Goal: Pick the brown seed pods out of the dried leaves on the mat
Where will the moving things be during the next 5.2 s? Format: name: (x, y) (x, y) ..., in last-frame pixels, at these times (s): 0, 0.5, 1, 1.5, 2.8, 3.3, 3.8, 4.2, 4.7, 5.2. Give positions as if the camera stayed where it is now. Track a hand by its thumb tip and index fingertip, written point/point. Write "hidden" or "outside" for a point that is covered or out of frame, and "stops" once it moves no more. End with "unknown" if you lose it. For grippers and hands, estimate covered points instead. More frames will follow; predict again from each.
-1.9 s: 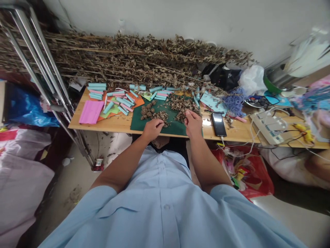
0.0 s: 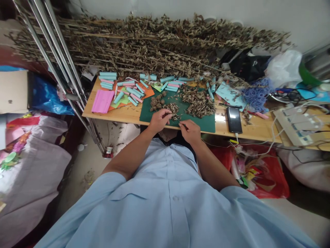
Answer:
right hand: (181, 124)/(179, 124) (183, 123)/(181, 121) (186, 123)/(184, 118) (185, 121)/(183, 115) (176, 117)/(175, 114) (175, 115)/(174, 118) (173, 115)/(172, 115) (175, 115)/(174, 117) stops

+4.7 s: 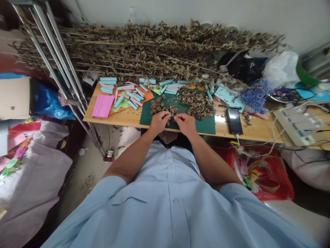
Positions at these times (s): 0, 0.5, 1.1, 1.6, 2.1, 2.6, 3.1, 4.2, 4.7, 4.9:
right hand: (176, 117)/(174, 118) (177, 118)/(175, 118) (177, 117)/(176, 117) (177, 115)/(175, 117) (175, 116)/(172, 115) (174, 117)/(170, 115) (177, 116)/(173, 116) (175, 118)/(173, 118) (176, 112)/(173, 111) (181, 114)/(177, 113)

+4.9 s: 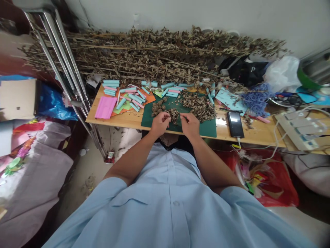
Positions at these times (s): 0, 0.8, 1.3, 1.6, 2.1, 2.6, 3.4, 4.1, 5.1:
small dried leaf sprig: hidden (189, 115) (195, 113) (182, 116) (173, 119) stops
right hand: (182, 117)/(178, 115) (189, 117)/(187, 116) (196, 113)/(197, 111) (184, 116)/(184, 115) (174, 119)/(173, 118) (177, 118)/(177, 117) (178, 118)/(178, 116) (177, 119)/(176, 116) (174, 120)/(173, 115)

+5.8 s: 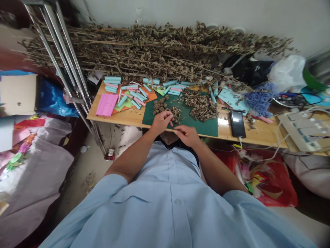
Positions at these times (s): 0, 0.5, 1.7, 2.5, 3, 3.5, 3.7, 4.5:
right hand: (175, 131)/(174, 129) (177, 118)/(177, 113) (177, 120)/(177, 115) (178, 117)/(176, 116) (179, 115)/(177, 113) (182, 113)/(179, 112) (183, 120)/(180, 119) (203, 115)/(202, 111)

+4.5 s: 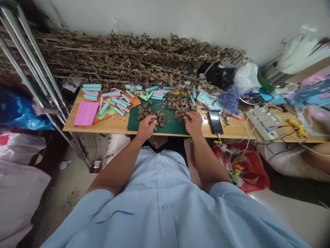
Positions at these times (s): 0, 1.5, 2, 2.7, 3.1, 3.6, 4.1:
dried leaf clump: (186, 116) (164, 120) (161, 121) (160, 122) (160, 121) (161, 120) (159, 117)
right hand: (185, 117)/(185, 114) (167, 118)/(166, 116) (163, 118)/(163, 117) (161, 120)/(160, 117) (161, 120)/(161, 119) (163, 118)/(164, 117) (162, 116)/(162, 114)

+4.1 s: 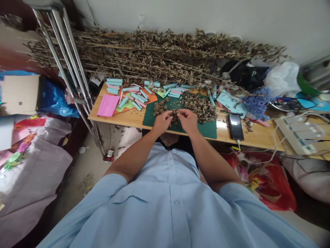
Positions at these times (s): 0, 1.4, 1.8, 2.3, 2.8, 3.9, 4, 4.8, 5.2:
left hand: (172, 117)/(174, 113) (173, 118)/(173, 121) (173, 118)/(173, 121) (172, 118)/(173, 116) (173, 120)/(174, 121) (172, 118)/(171, 115) (172, 118)/(171, 115) (171, 117)/(172, 117) (171, 118)/(172, 117)
right hand: (179, 114)/(178, 111) (180, 116)/(179, 117) (180, 116)/(178, 115) (178, 116)/(176, 120) (177, 118)/(175, 121) (177, 117)/(174, 114) (178, 117)/(173, 114) (202, 115)/(201, 112) (202, 115)/(202, 111)

